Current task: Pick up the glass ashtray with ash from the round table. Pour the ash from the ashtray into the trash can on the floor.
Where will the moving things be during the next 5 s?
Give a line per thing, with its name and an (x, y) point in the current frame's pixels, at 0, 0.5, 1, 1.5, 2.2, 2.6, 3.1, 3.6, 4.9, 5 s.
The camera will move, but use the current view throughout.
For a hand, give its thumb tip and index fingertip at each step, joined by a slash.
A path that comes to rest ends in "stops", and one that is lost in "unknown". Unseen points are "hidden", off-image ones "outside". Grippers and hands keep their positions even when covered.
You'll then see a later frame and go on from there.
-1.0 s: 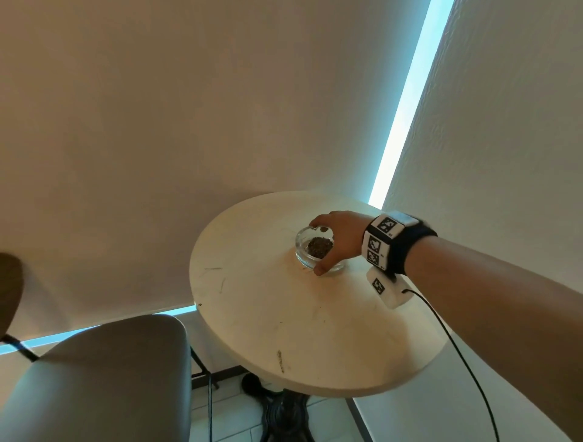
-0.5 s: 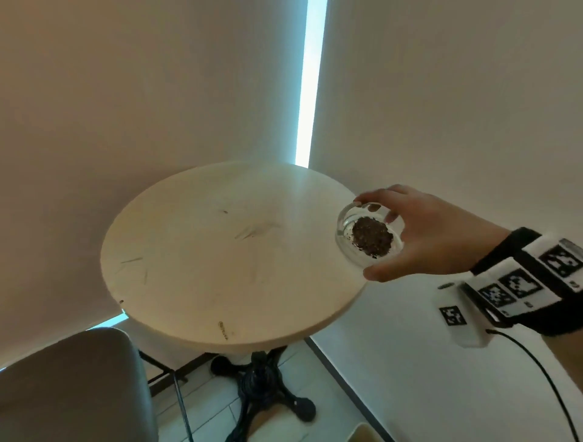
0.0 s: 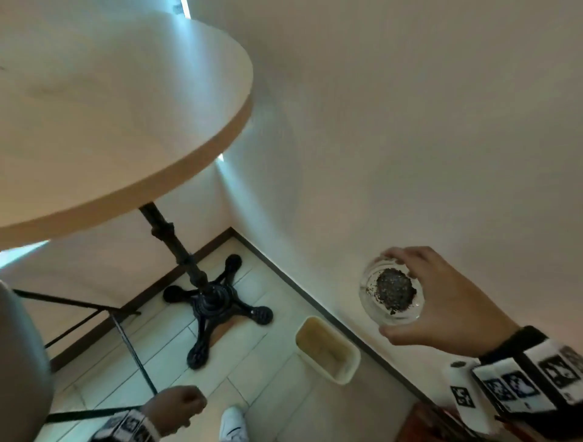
round glass ashtray: hidden (341, 344) (331, 345) (331, 337) (329, 332) (329, 333) stops

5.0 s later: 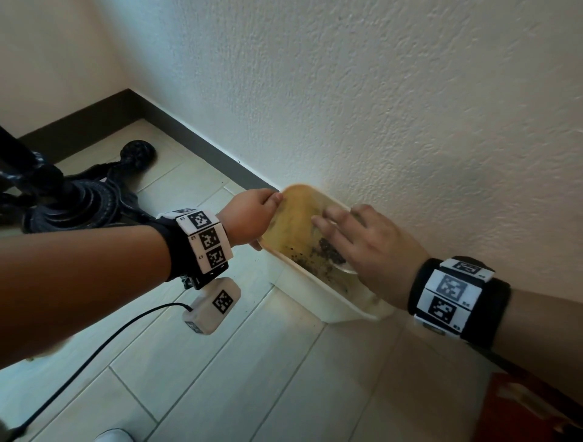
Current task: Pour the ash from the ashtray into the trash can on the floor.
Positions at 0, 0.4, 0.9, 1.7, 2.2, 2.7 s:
round glass ashtray: (336, 245) (336, 252) (325, 269) (336, 259) (337, 261) (331, 270)
right hand: (360, 258)/(322, 224) (365, 263)/(322, 226) (347, 273)/(307, 248) (359, 268)/(321, 233) (368, 276)/(319, 235) (350, 276)/(313, 251)

